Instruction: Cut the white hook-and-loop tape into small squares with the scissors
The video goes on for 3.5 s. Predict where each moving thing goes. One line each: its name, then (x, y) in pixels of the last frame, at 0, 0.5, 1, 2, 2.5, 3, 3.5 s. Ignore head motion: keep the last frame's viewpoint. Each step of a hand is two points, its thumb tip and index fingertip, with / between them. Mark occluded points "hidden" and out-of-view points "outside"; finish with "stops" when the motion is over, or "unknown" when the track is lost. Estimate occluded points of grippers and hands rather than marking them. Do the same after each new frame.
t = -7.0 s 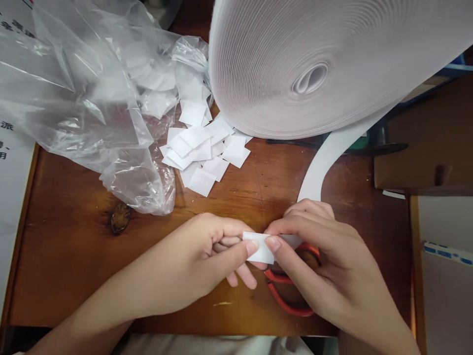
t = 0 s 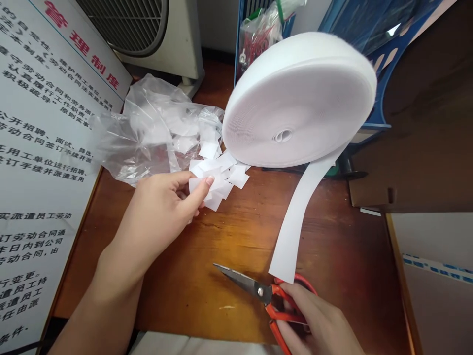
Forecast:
red-handled scissors: hidden hidden (264, 290) (285, 258) (301, 235) (261, 198) (245, 221)
small white tape square: (201, 187) (214, 183) (224, 168) (235, 209) (248, 257) (233, 251) (246, 266)
left hand: (212, 181)/(198, 209) (218, 185)/(220, 180) (212, 170)/(218, 169) (235, 216)/(232, 214) (249, 256)/(242, 261) (234, 256)/(230, 256) (240, 270)/(236, 268)

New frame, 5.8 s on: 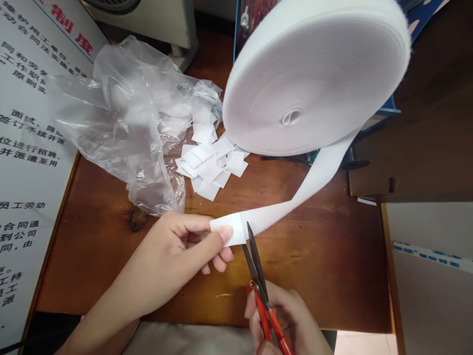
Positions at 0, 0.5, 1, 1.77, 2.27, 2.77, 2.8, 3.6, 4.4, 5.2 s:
red-handled scissors: hidden hidden hidden (257, 280) (255, 279) (254, 278) (254, 278) hidden (356, 252) (302, 230)
small white tape square: (228, 231) (222, 225) (224, 224) (225, 224) (225, 224) (225, 224) (225, 224) (234, 251) (301, 241) (270, 223)
left hand: (239, 239)/(232, 263) (232, 236)/(226, 257) (228, 226)/(226, 253) (228, 231)/(225, 257) (228, 226)/(227, 253) (228, 227)/(227, 255) (228, 227)/(226, 255) (234, 251)/(216, 279) (259, 222)/(264, 228) (267, 230)/(269, 227)

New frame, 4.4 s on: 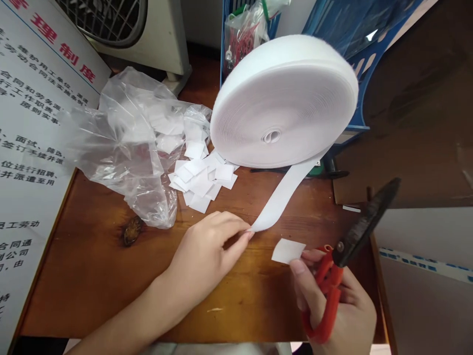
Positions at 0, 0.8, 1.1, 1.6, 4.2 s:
red-handled scissors: (338, 260) (286, 239) (291, 240) (323, 290) (255, 264)
roll of white hook-and-loop tape: (278, 118) (278, 118) (278, 118) (278, 118) (287, 105)
small white tape square: (288, 251) (257, 234) (254, 231) (236, 212) (101, 285)
left hand: (248, 233)/(253, 239) (254, 241)/(257, 238) (253, 230)/(252, 233) (232, 212)/(234, 213) (85, 285)/(127, 259)
right hand: (290, 251)/(302, 257) (262, 243)/(272, 242) (267, 243)/(277, 240) (318, 296)/(321, 290) (317, 91)/(315, 66)

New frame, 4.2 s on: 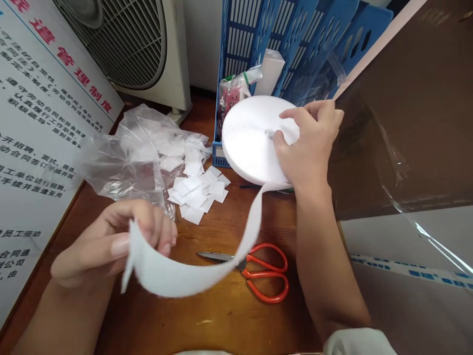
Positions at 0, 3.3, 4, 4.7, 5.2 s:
roll of white hook-and-loop tape: (266, 138) (254, 137) outside (314, 107) (345, 109)
small white tape square: (129, 261) (184, 296) (174, 308) (179, 310) (179, 304)
left hand: (130, 251)/(141, 251) (180, 280)/(181, 284) (173, 288)/(176, 291) (179, 286)/(177, 292) (179, 285)/(179, 291)
right hand: (284, 131)/(281, 116) (253, 118)/(264, 104) (393, 120)/(425, 106) (331, 142)/(318, 115) (333, 162)/(340, 125)

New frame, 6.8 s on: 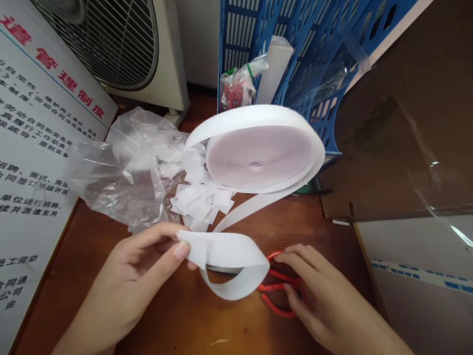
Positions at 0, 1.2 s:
red-handled scissors: (265, 276) (279, 314)
small white tape square: (192, 248) (217, 283)
left hand: (190, 243)/(194, 250) (231, 285)/(223, 319)
right hand: (294, 282)/(273, 268) (260, 262)/(261, 276)

